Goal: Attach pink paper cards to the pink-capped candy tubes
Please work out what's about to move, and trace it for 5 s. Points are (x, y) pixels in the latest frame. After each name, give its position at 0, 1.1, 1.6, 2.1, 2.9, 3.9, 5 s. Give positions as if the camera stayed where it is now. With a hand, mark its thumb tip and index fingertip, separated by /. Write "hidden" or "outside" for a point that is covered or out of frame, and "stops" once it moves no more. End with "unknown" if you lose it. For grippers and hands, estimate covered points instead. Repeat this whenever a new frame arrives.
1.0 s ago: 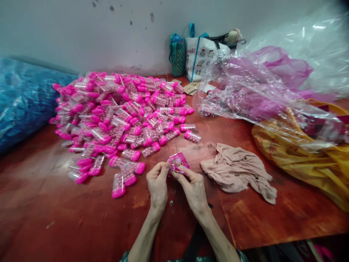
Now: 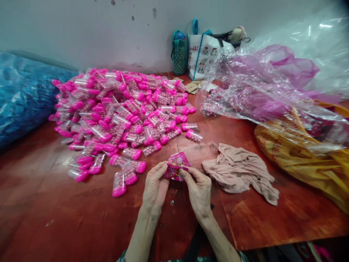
pink printed card: (174, 172) (173, 177) (173, 175) (179, 173) (154, 165) (162, 171) (162, 159)
pink-capped candy tube: (194, 135) (194, 135) (194, 135) (194, 135) (192, 139) (186, 176) (180, 176)
left hand: (169, 166)/(169, 163) (169, 166)/(169, 171) (164, 165)/(166, 173) (178, 172)/(180, 169) (152, 163)/(152, 158) (164, 168)/(165, 160) (169, 167)/(171, 164)
right hand: (183, 171)/(179, 168) (181, 172)/(178, 178) (184, 171)/(179, 176) (188, 170)/(184, 178) (192, 142)/(195, 144) (188, 181)/(187, 176) (178, 183)/(179, 177)

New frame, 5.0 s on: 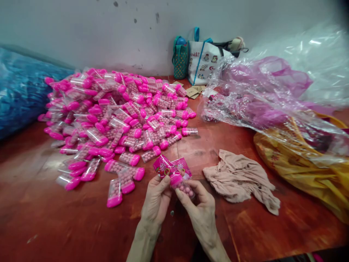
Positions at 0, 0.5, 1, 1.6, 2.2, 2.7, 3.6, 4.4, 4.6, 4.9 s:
pink printed card: (164, 167) (169, 165) (167, 165) (170, 167) (178, 166) (178, 166) (176, 169) (176, 166) (177, 167) (183, 166)
left hand: (172, 176)/(173, 172) (174, 177)/(178, 174) (178, 176)/(181, 173) (183, 181)/(189, 180) (181, 179)/(189, 178) (180, 178)/(191, 176) (178, 174)/(186, 170) (178, 174)/(186, 170) (181, 176)/(189, 173) (182, 180)/(189, 175)
right hand: (180, 192)/(181, 186) (181, 192)/(183, 188) (178, 192)/(179, 190) (178, 194)/(179, 189) (184, 191)/(185, 189) (185, 188)/(185, 188) (183, 191)/(179, 197) (180, 188)/(179, 195) (180, 189)/(179, 197) (185, 188)/(180, 192)

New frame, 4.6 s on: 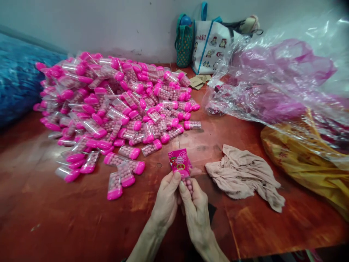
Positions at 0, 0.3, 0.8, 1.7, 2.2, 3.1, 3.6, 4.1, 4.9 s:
pink printed card: (179, 163) (185, 161) (213, 166) (213, 171) (211, 166) (209, 172) (207, 165) (211, 169) (207, 167)
pink-capped candy tube: (186, 182) (186, 180) (196, 182) (196, 184) (195, 181) (196, 185) (193, 177) stops
left hand: (183, 172)/(191, 169) (184, 176)/(191, 171) (202, 192)/(201, 185) (200, 189)/(199, 180) (198, 186)/(196, 173) (203, 188)/(198, 185) (196, 181)/(193, 170) (200, 183)/(198, 179) (198, 181)/(195, 170)
right hand: (182, 185)/(180, 193) (187, 184)/(181, 188) (206, 175)/(202, 175) (196, 177)/(194, 180) (205, 177)/(201, 180) (196, 178)/(195, 183) (200, 177)/(194, 179) (203, 174)/(203, 174) (199, 174)/(195, 176)

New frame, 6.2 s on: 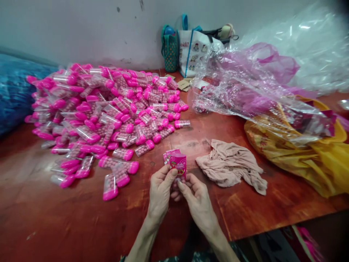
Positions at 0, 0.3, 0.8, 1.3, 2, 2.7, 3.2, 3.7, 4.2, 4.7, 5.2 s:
pink printed card: (178, 167) (176, 166) (178, 167) (178, 167) (175, 169) (100, 193) hidden hidden hidden hidden hidden
pink-capped candy tube: (178, 181) (178, 179) (180, 178) (180, 178) (176, 178) (112, 200) hidden hidden hidden hidden hidden
pink printed card: (171, 154) (171, 154) (171, 154) (171, 154) (171, 154) (171, 154) (171, 154) (171, 154) (186, 157) (254, 164) (258, 169)
left hand: (177, 169)/(179, 173) (176, 167)/(179, 172) (177, 167)/(180, 174) (177, 167)/(180, 175) (174, 167)/(177, 171) (120, 191)/(119, 188) unknown
right hand: (179, 181)/(177, 183) (181, 182)/(181, 176) (183, 179)/(184, 175) (183, 178)/(184, 176) (176, 185)/(177, 180) (202, 175)/(205, 164) (203, 168)/(201, 165) (180, 162)/(181, 170) (189, 160)/(185, 165) (238, 168)/(233, 179) (241, 170)/(236, 179)

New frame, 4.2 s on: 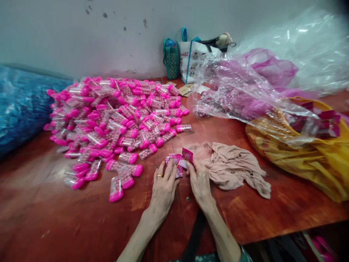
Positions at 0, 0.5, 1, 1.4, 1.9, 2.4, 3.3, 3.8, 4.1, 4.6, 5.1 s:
pink printed card: (185, 159) (245, 164) (248, 168) (214, 175) (205, 174) (202, 175) (193, 174) (188, 176) (186, 179) (141, 193) (105, 194)
left hand: (176, 178)/(178, 166) (204, 175)/(204, 164) (215, 168)/(217, 165) (214, 172)/(217, 174) (207, 171)/(208, 171) (200, 169)/(200, 168) (197, 170)/(190, 172) (193, 177)/(188, 175) (189, 179)/(189, 179) (136, 184)/(133, 184) (99, 188)/(96, 188)
right hand: (190, 163)/(186, 168) (238, 170)/(233, 181) (241, 171)/(237, 181) (214, 178)/(212, 189) (205, 178)/(204, 190) (201, 181)/(201, 191) (191, 185)/(190, 182) (196, 180)/(189, 181) (192, 183)/(186, 186) (174, 189)/(178, 204) (125, 190)/(113, 179)

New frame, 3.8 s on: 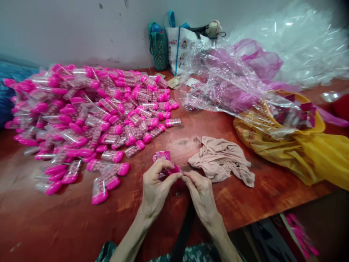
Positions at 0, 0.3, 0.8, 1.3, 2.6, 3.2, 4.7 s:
pink printed card: (174, 173) (173, 176) (126, 194) (87, 197) (131, 180) (131, 171) (137, 164)
pink-capped candy tube: (110, 178) (110, 178) (110, 178) hidden (149, 193) (154, 181) (150, 184)
left hand: (181, 173)/(176, 172) (176, 175)/(177, 176) (120, 185)/(117, 185) (75, 192)/(71, 193) (122, 176)/(124, 173) (143, 174)/(146, 170) (146, 176)/(158, 174)
right hand: (185, 176)/(178, 177) (180, 179)/(174, 183) (161, 187)/(166, 202) (108, 192)/(94, 182) (147, 186)/(146, 196) (148, 185)/(147, 174) (150, 192)/(146, 187)

